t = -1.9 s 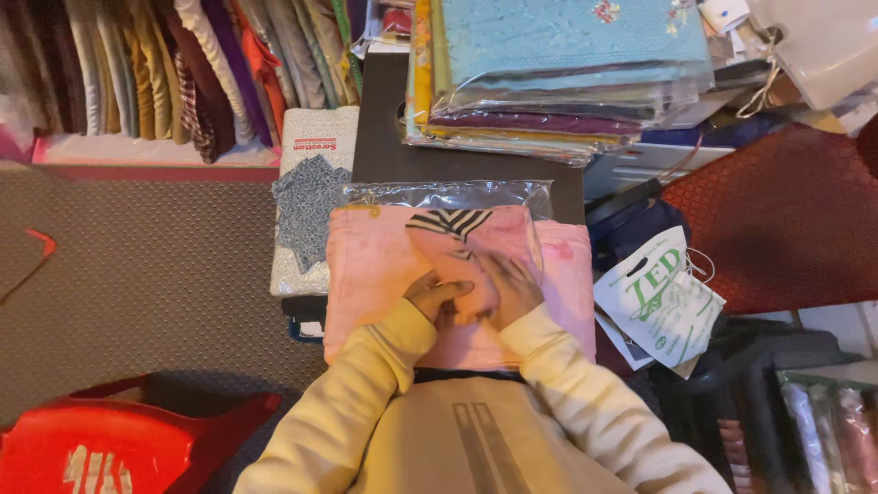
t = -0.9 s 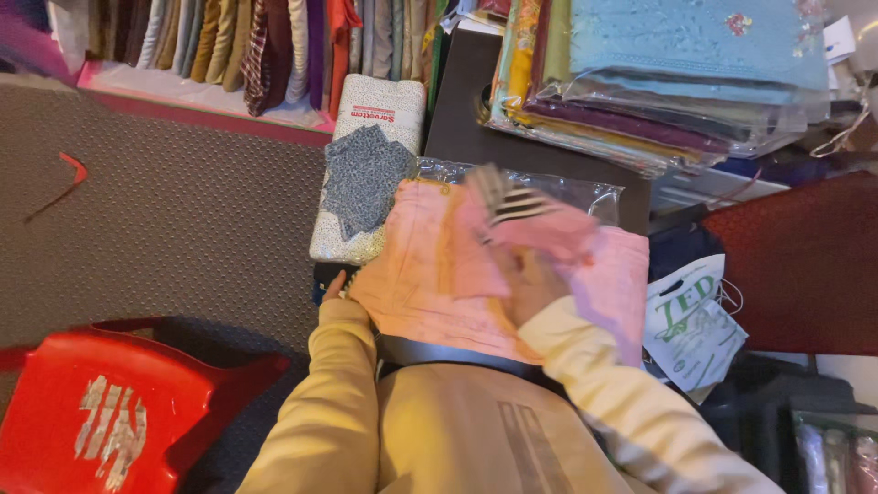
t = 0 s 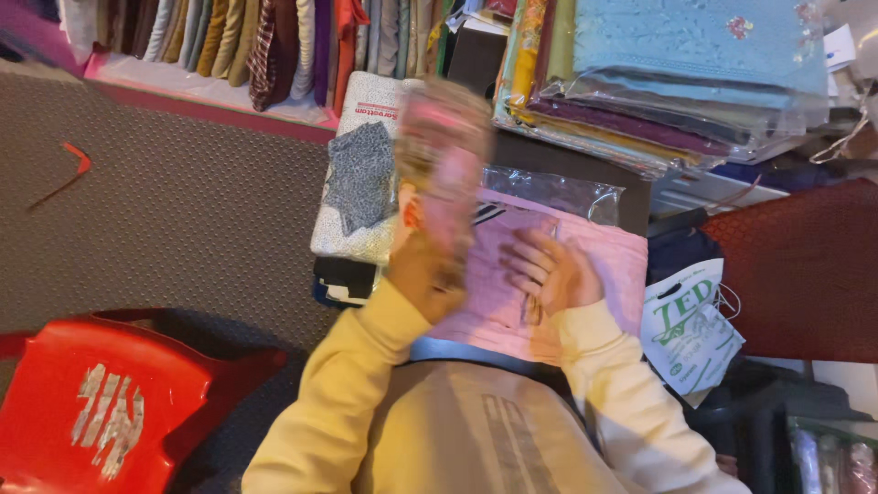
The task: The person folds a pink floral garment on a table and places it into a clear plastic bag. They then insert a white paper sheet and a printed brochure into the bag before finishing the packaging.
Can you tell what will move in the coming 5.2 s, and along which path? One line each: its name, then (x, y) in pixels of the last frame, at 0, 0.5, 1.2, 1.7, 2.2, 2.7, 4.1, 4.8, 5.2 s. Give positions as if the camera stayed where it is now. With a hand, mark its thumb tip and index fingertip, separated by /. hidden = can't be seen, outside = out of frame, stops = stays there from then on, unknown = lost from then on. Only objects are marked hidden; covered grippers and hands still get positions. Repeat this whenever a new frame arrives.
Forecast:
pink floral garment: (501, 268) (522, 277) (532, 278) (566, 272) (509, 268) (530, 256) (565, 292) (605, 342) (620, 379)
clear plastic bag: (542, 192) (542, 192) (542, 192) (542, 192) (542, 192) (542, 192) (542, 192) (523, 296) (519, 275)
left hand: (460, 290)/(445, 281) (499, 353)/(519, 291) (552, 319)/(558, 272) (515, 225)/(521, 220) (419, 266)/(411, 260) (438, 268)/(417, 268) (550, 393)/(535, 388) (455, 309)/(449, 283) (410, 261)/(442, 233)
right hand: (556, 248)/(532, 235) (581, 299)/(596, 283) (671, 344)/(667, 344) (634, 342)/(659, 316) (512, 335)/(503, 304) (567, 332)/(582, 316) (587, 352)/(569, 341) (602, 414)/(586, 398) (602, 453)/(583, 436)

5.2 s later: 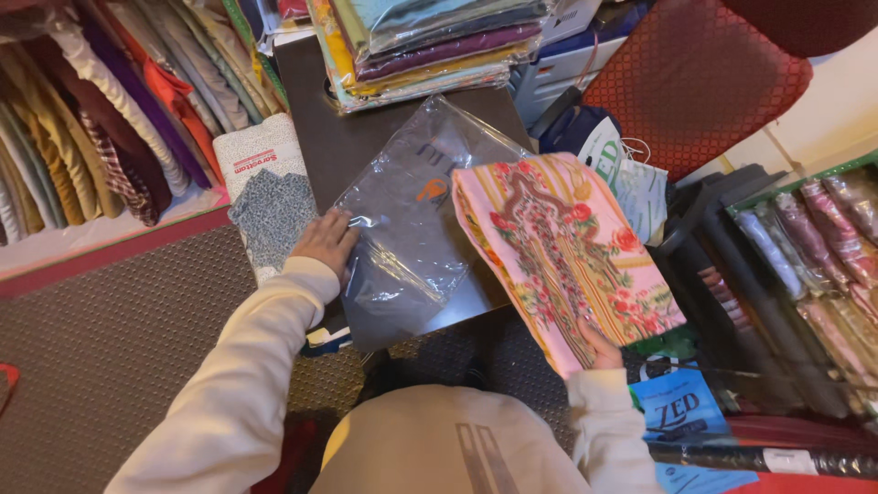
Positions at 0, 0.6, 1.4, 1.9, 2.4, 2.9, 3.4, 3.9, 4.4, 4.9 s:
pink floral garment: (565, 258) (591, 336) (423, 212) (426, 210) (431, 202) (656, 213) (630, 312) (553, 388) (531, 387) (551, 351)
clear plastic bag: (418, 220) (473, 189) (483, 161) (483, 161) (483, 161) (483, 161) (483, 161) (493, 188) (495, 191) (493, 181)
white paper sheet: hidden hidden hidden hidden hidden (420, 215) (440, 210) (435, 177) stops
left hand: (346, 268)/(358, 229) (435, 247)/(442, 240) (374, 214)/(343, 206) (414, 272)/(397, 274) (449, 269)/(432, 252) (478, 310)/(475, 256) (472, 292)/(485, 242) (446, 253)/(446, 244) (436, 257)/(444, 253) (418, 277)/(422, 261)
right hand: (581, 322)/(562, 319) (643, 422)/(637, 402) (451, 266)/(461, 256) (471, 271)/(482, 267) (474, 216)/(460, 219) (637, 341)/(615, 334) (669, 384)/(659, 357) (620, 435)/(605, 415) (601, 454)/(592, 434) (586, 405)/(565, 392)

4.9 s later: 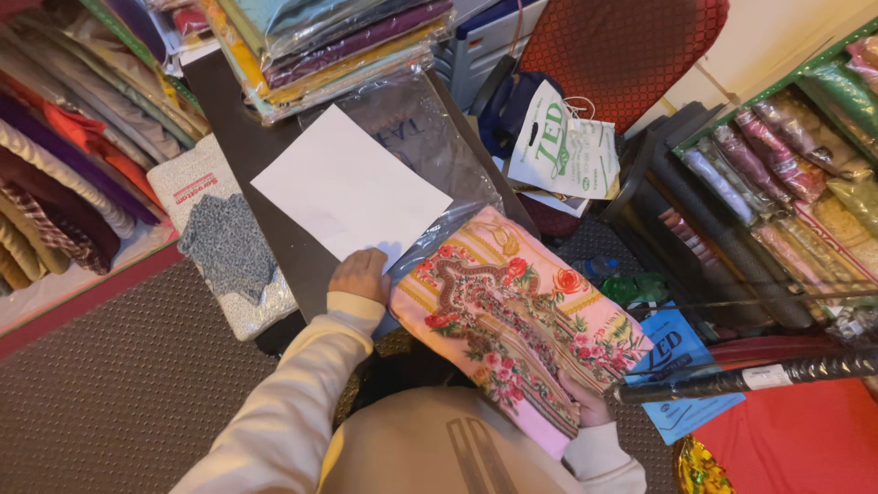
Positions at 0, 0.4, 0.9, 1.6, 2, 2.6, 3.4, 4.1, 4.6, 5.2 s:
pink floral garment: (521, 327) (520, 324) (519, 332) (520, 333) (518, 324) (512, 310) (515, 322) (510, 313) (516, 316) (514, 308)
left hand: (381, 279)/(381, 263) (388, 275)/(354, 281) (390, 274)/(373, 282) (387, 273)/(384, 276) (390, 273)/(388, 274) (386, 277)/(392, 261) (384, 286)/(394, 272) (389, 268)/(379, 270) (384, 291)/(393, 289) (402, 303)/(398, 308)
right hand: (561, 372)/(541, 363) (561, 375)/(554, 362) (555, 378)/(549, 362) (551, 383)/(560, 368) (542, 376)/(550, 360) (539, 365)/(546, 348) (537, 373)/(526, 356) (532, 365)/(515, 358) (539, 366)/(529, 348) (543, 361)/(527, 349)

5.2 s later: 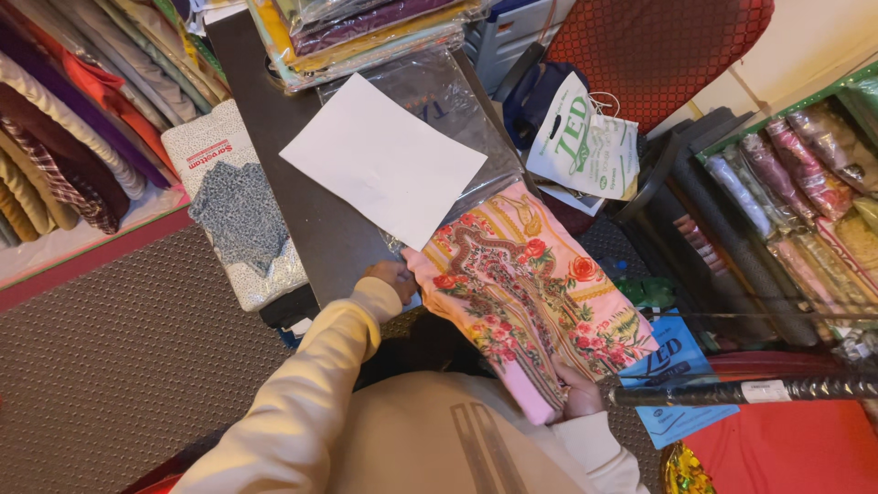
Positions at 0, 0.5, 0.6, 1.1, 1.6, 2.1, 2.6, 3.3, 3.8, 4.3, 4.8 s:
pink floral garment: (527, 299) (482, 284) (474, 277) (472, 272) (466, 284) stops
clear plastic bag: (434, 145) (428, 138) (422, 137) (421, 139) (424, 143) (415, 143) (419, 143) stops
left hand: (413, 284)/(408, 289) (380, 255)/(381, 254) (374, 246)/(371, 241) (370, 234)/(368, 228) (363, 236)/(364, 231) (356, 237)/(361, 231) (359, 242)/(360, 234) (367, 244)/(367, 237) (367, 246)/(366, 236) (371, 255)/(372, 246) (371, 242)/(369, 234)
right hand: (552, 355)/(536, 341) (511, 349)/(498, 334) (497, 344)/(483, 340) (545, 311)/(528, 300) (519, 291)/(515, 284) (496, 174)/(493, 160) (508, 180)/(505, 167) (512, 187)/(507, 183) (514, 196)/(507, 187) (527, 217)/(515, 201) (512, 203)/(507, 195)

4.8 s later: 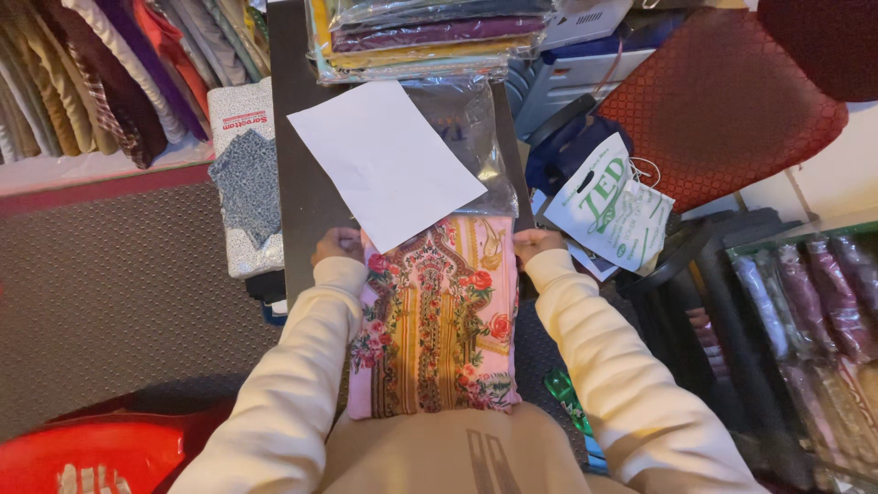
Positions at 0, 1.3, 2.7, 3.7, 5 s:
pink floral garment: (434, 316) (434, 314) (431, 335) stops
clear plastic bag: (436, 165) (448, 166) (440, 183) (431, 174) (416, 175)
left hand: (355, 247)/(357, 239) (507, 276)/(496, 237) (372, 249)/(366, 246) (373, 269)/(371, 264) (355, 284)/(366, 277)
right hand: (510, 247)/(507, 238) (516, 261)/(521, 250) (498, 251)/(501, 250) (407, 244)/(403, 226) (487, 246)/(488, 232)

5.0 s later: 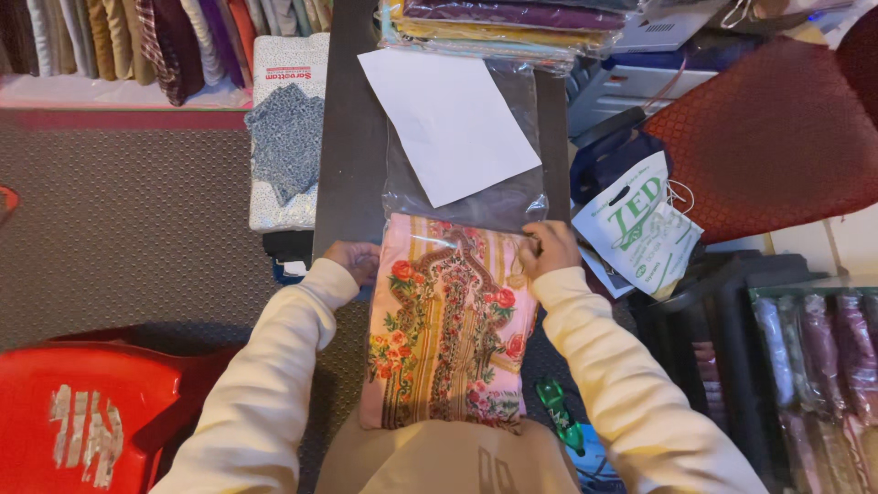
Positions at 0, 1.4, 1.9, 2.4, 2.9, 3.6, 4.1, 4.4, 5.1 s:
pink floral garment: (450, 324) (455, 286) (446, 296) (455, 287) (457, 286) (452, 290) stops
clear plastic bag: (461, 162) (476, 148) (465, 154) (465, 157) (468, 156) stops
left hand: (379, 261)/(391, 257) (409, 242)/(391, 218) (392, 235)/(374, 218) (526, 304)/(526, 248) (525, 311)/(526, 252) (516, 317)/(519, 253) (376, 229)/(372, 213) (376, 227)/(376, 221) (373, 230)/(376, 229)
right hand: (519, 247)/(524, 233) (518, 235)/(532, 223) (535, 230)/(520, 231) (529, 249)/(530, 241) (527, 253)/(528, 248) (526, 286)/(529, 278) (504, 278)/(499, 247) (413, 283)/(422, 233) (372, 347)/(369, 282)

